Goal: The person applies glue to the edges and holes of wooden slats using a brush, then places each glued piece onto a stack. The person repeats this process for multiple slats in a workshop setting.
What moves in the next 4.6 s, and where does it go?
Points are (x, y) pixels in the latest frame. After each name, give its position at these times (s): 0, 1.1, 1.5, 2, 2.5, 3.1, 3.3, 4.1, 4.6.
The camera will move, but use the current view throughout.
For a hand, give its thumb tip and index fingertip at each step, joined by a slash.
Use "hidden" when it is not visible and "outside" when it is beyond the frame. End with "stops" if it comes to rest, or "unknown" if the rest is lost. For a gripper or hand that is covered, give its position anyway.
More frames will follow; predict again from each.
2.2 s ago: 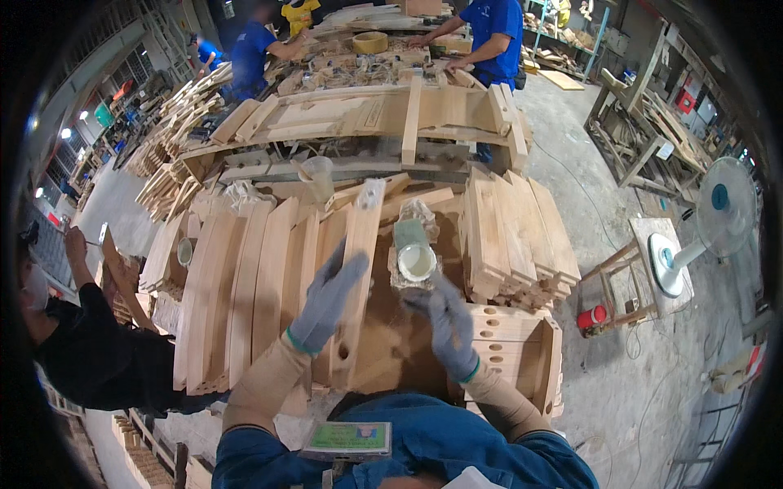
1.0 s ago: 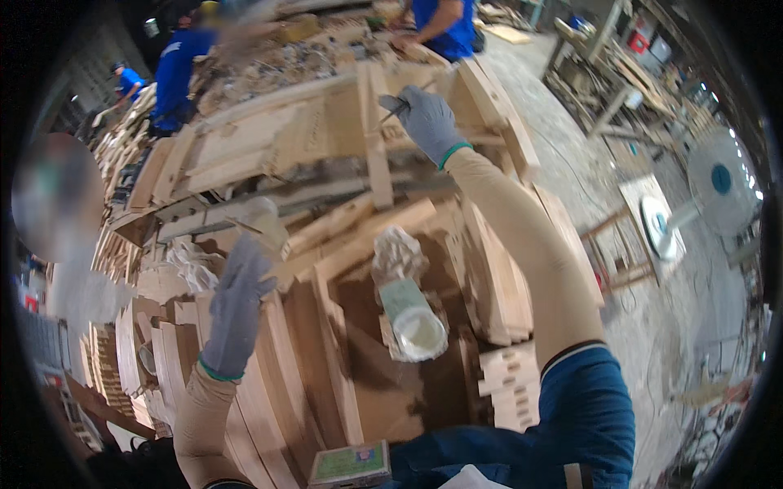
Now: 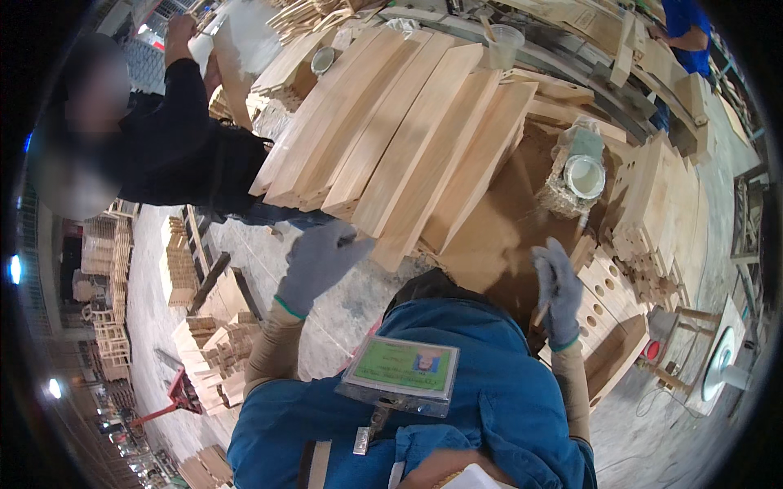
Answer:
thin wooden glue brush: (542, 312) (513, 227) (618, 216) (606, 195) (614, 204) (603, 210) (599, 222) (618, 209) (618, 213)
long drilled wooden slat: (438, 169) (520, 164) (474, 134) (459, 190) (461, 210) (461, 209) (459, 209) (489, 224) (489, 228)
left hand: (367, 247)/(353, 235) (491, 103)/(507, 118) (511, 86)/(530, 119) (472, 187)/(482, 212) (468, 216)/(475, 229) (470, 219)/(475, 232) (467, 220)/(472, 233) (494, 241)/(499, 224) (492, 252)/(499, 227)
right hand: (543, 263)/(550, 243) (556, 231)/(525, 216) (630, 226)/(624, 217) (598, 189)/(601, 189) (604, 196)/(605, 199) (598, 202)/(598, 205) (599, 213)/(599, 213) (637, 214)/(626, 210) (622, 214)/(624, 216)

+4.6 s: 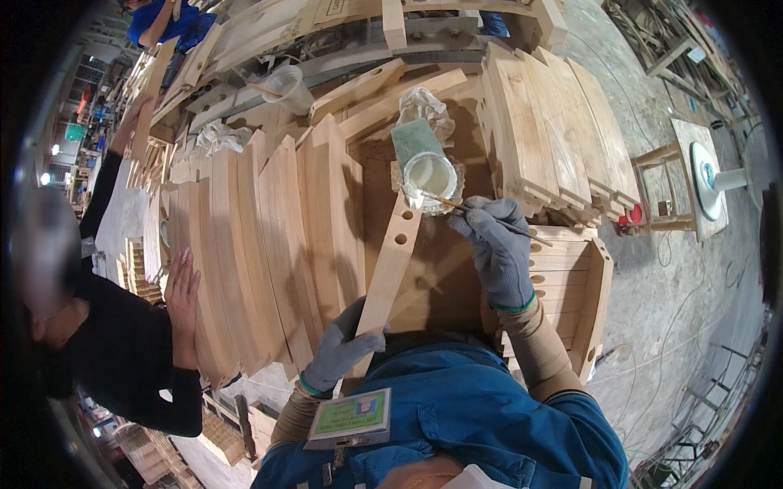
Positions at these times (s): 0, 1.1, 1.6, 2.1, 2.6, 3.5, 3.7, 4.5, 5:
thin wooden glue brush: (477, 215) (488, 178) (492, 145) (467, 171) (503, 192) (473, 241) (487, 236) (499, 263) (489, 256)
long drilled wooden slat: (382, 286) (383, 293) (382, 299) (385, 303) (372, 295) (378, 300) (381, 304) (378, 302) (377, 295)
left hand: (377, 339)/(377, 301) (379, 339)/(379, 307) (377, 345)/(378, 321) (380, 356)/(375, 310) (368, 342)/(366, 314) (377, 345)/(372, 316) (375, 350)/(374, 329) (374, 361)/(374, 316) (372, 349)/(379, 323)
right hand: (481, 214)/(487, 212) (435, 215)/(450, 208) (451, 168)/(468, 177) (424, 210)/(450, 197) (482, 183)/(490, 193) (500, 223)/(502, 227) (496, 231)/(499, 231) (482, 261)/(496, 260) (478, 260)/(504, 260)

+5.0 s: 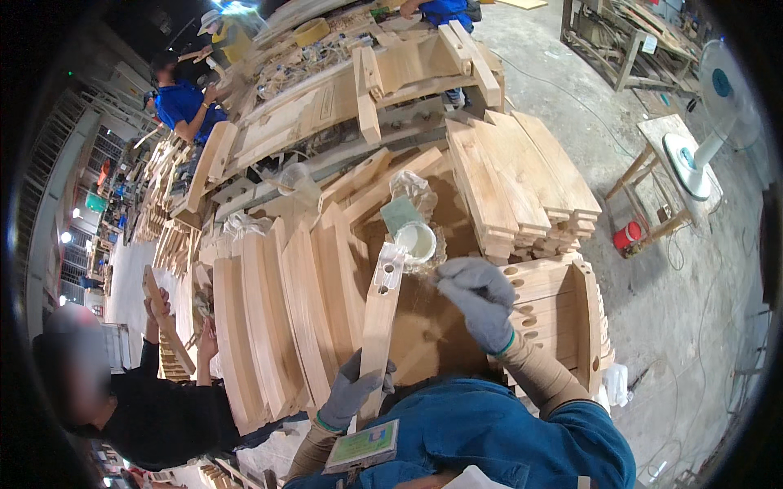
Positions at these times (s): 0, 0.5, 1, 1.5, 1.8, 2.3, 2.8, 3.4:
thin wooden glue brush: (450, 280) (433, 278) (441, 245) (424, 86) (449, 100) (577, 337) (444, 306) (444, 232)
long drilled wooden slat: (378, 330) (319, 259) (395, 126) (414, 62) (411, 111) stops
short drilled wooden slat: (586, 328) (586, 328) (586, 328) (586, 323) (587, 321) (587, 317) (386, 299) (343, 278)
left hand: (378, 376)/(385, 357) (315, 269)/(342, 265) (337, 206)/(321, 185) (314, 260)/(309, 249) (312, 276)/(309, 260) (395, 316)/(398, 290) (390, 307)/(404, 298) (343, 281)/(364, 282)
right hand: (444, 285)/(461, 280) (437, 298)/(435, 260) (414, 231)/(430, 186) (414, 86)/(418, 80) (441, 124)/(441, 111) (579, 322)/(599, 299) (449, 306)/(444, 266) (435, 235)/(438, 232)

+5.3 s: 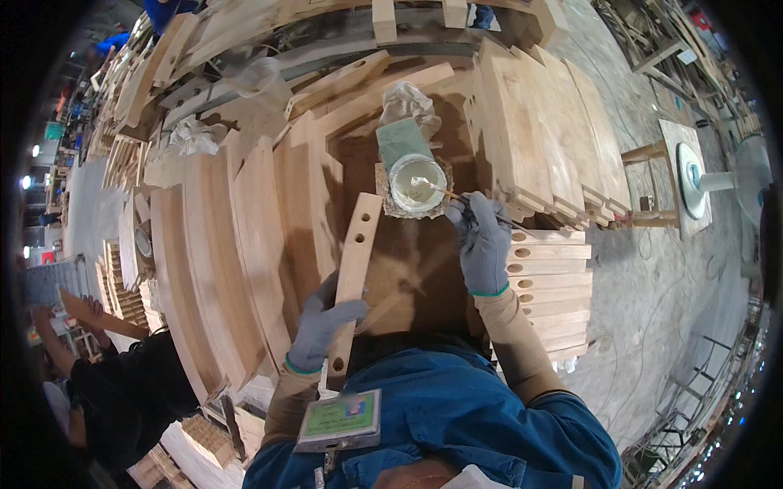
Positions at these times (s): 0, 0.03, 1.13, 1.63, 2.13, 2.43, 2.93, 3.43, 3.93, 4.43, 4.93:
thin wooden glue brush: (471, 204) (471, 205) (457, 254) (469, 210) (503, 178) (482, 197) (484, 237) (471, 277) (496, 249) (416, 309) outside
short drilled wooden slat: (351, 287) (354, 288) (366, 284) (372, 297) (373, 311) (379, 312) (368, 311) (370, 313) (371, 308) (379, 181) outside
left hand: (361, 304)/(358, 276) (365, 305)/(360, 275) (376, 313)/(366, 266) (386, 325)/(372, 272) (385, 337)/(373, 283) (392, 344)/(377, 286) (378, 333)/(371, 284) (378, 340)/(373, 286) (376, 337)/(373, 286) (359, 212)/(356, 163) (341, 238)/(310, 195)
right hand: (482, 202)/(480, 202) (483, 203)/(482, 203) (453, 263)/(468, 259) (425, 246)/(434, 231) (461, 200)/(473, 199) (427, 236)/(460, 218) (496, 235)/(495, 234) (453, 286)/(460, 277) (477, 246)/(481, 238) (384, 296)/(425, 214) (443, 1)/outside

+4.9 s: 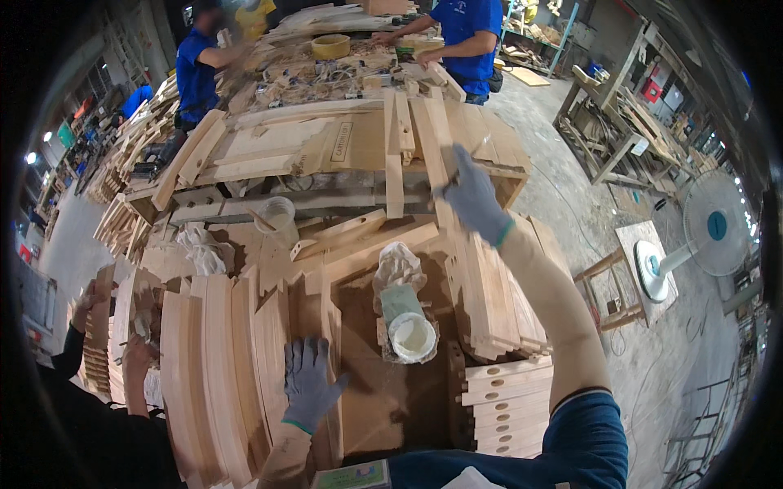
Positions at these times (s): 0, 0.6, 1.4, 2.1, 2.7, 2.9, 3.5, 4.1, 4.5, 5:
thin wooden glue brush: (462, 171) (445, 123) (405, 121) (477, 126) (550, 304) (526, 399) (406, 447) (375, 447) (411, 459) (461, 355)
short drilled wooden slat: (405, 125) (405, 125) (400, 118) (472, 117) (477, 138) (479, 149) (488, 212) stops
long drilled wooden slat: (431, 153) (442, 151) (513, 165) stops
short drilled wooden slat: (443, 132) (436, 113) (498, 125) stops
long drilled wooden slat: (393, 153) (393, 153) (391, 157) (467, 148) (477, 222) stops
long drilled wooden slat: hidden hidden hidden hidden (311, 378) (311, 378) (285, 452) (334, 434) (374, 434) (345, 409)
left hand: (345, 379)/(321, 341) (350, 383)/(328, 347) (348, 383)/(328, 350) (351, 386)/(331, 351) (347, 385)/(328, 349) (351, 397)/(332, 363) outside outside/(382, 483) (325, 384)/(341, 374) (338, 393)/(349, 391)
right hand: (442, 189)/(456, 148) (433, 130)/(445, 125) (377, 138)/(404, 126) (455, 141)/(475, 125) (525, 299)/(532, 272) (517, 383)/(527, 361) (388, 459)/(384, 441) (358, 459)/(366, 412) (434, 457)/(395, 429) (465, 353)/(463, 349)

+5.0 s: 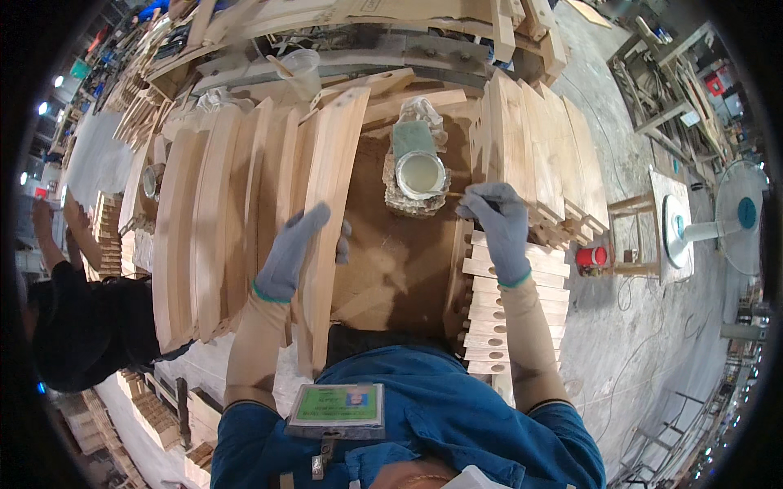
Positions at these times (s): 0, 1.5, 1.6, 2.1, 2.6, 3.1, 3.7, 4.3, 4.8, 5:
thin wooden glue brush: (471, 197) (462, 198) (467, 202) (468, 202) (457, 202) (461, 205) (479, 182) (490, 155) (479, 162) (497, 176)
long drilled wooden slat: (328, 226) (334, 249) (336, 249) (358, 255) (368, 255) (367, 256) (364, 255) (364, 274) (362, 281) (358, 278)
left hand: (325, 209)/(340, 215) (330, 286)/(337, 280) (331, 284)/(337, 278) (350, 296)/(353, 279) (360, 303)/(357, 279) (357, 304)/(356, 283) (357, 305)/(356, 281) (355, 320)/(350, 299) (353, 336)/(343, 298) (351, 332)/(342, 297)
right hand: (475, 194)/(474, 192) (466, 200)/(467, 196) (463, 202)/(466, 197) (479, 198)/(468, 197) (475, 194)/(466, 199) (452, 214)/(455, 205) (477, 174)/(479, 173) (460, 160)/(465, 172) (441, 177)/(459, 181) (481, 162)/(486, 174)

